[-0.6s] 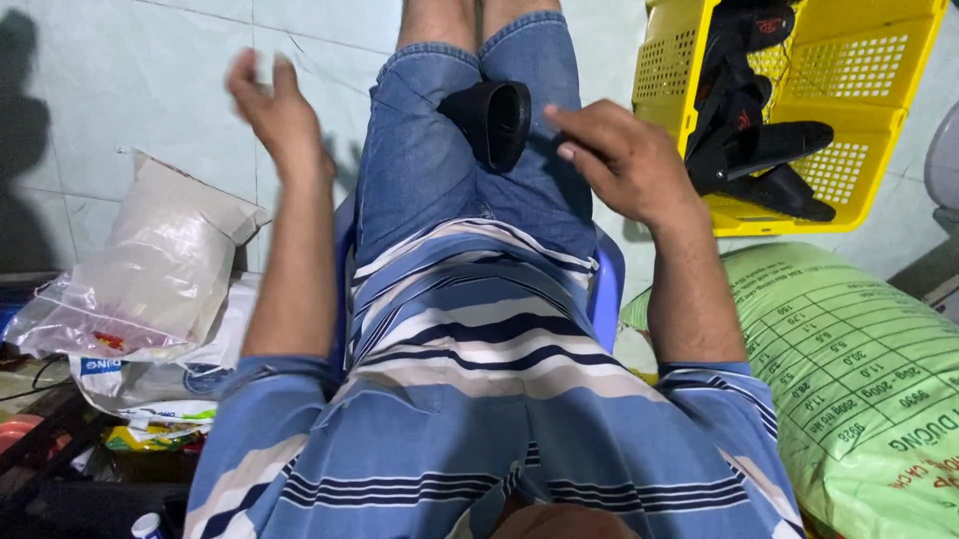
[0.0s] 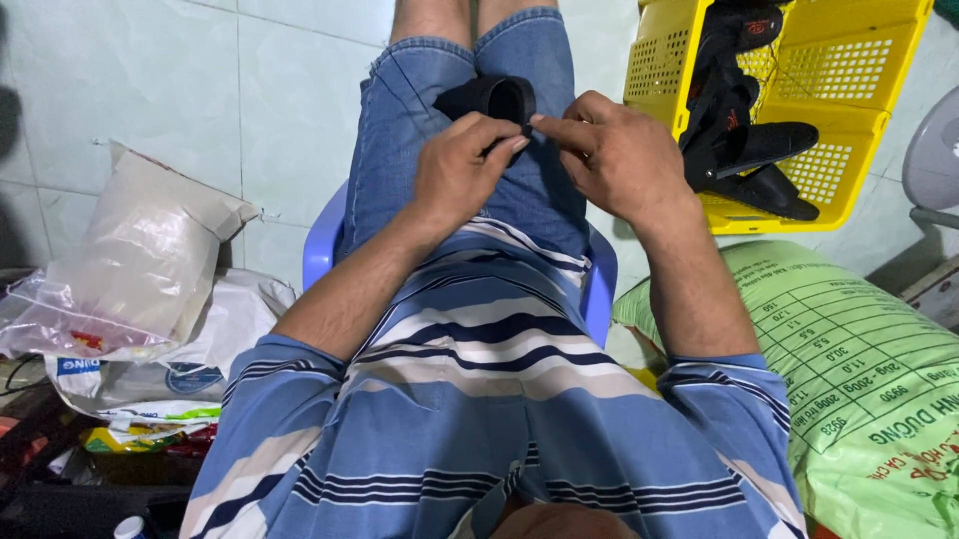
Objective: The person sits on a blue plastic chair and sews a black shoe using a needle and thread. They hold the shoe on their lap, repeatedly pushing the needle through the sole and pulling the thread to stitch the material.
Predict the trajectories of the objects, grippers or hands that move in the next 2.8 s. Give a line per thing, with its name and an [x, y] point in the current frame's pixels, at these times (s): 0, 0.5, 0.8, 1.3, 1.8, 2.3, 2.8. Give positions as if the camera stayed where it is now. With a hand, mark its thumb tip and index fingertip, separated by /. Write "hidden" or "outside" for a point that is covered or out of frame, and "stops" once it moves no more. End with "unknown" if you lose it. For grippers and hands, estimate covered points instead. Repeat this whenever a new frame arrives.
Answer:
black shoe: [491, 109] [498, 103] [504, 115] [512, 116] [503, 119] [498, 121] [490, 122]
sewing awl needle: [536, 129] [544, 122] [542, 123] [539, 129] [589, 133] [547, 145] hidden
thin black thread: [414, 90] [403, 87] [521, 122] [513, 127] [504, 133] [496, 138] [543, 118]
left hand: [522, 142]/[520, 133] [537, 136]/[536, 129] [489, 146]/[492, 147] [516, 132]/[534, 106] [505, 123]/[525, 99] [491, 151]/[495, 103] [473, 133]/[485, 131]
right hand: [559, 148]/[534, 117] [561, 125]/[547, 115] [556, 133]/[544, 115] [554, 141]/[542, 121] [550, 138]/[552, 121] [518, 143]/[505, 134] [887, 33]/outside

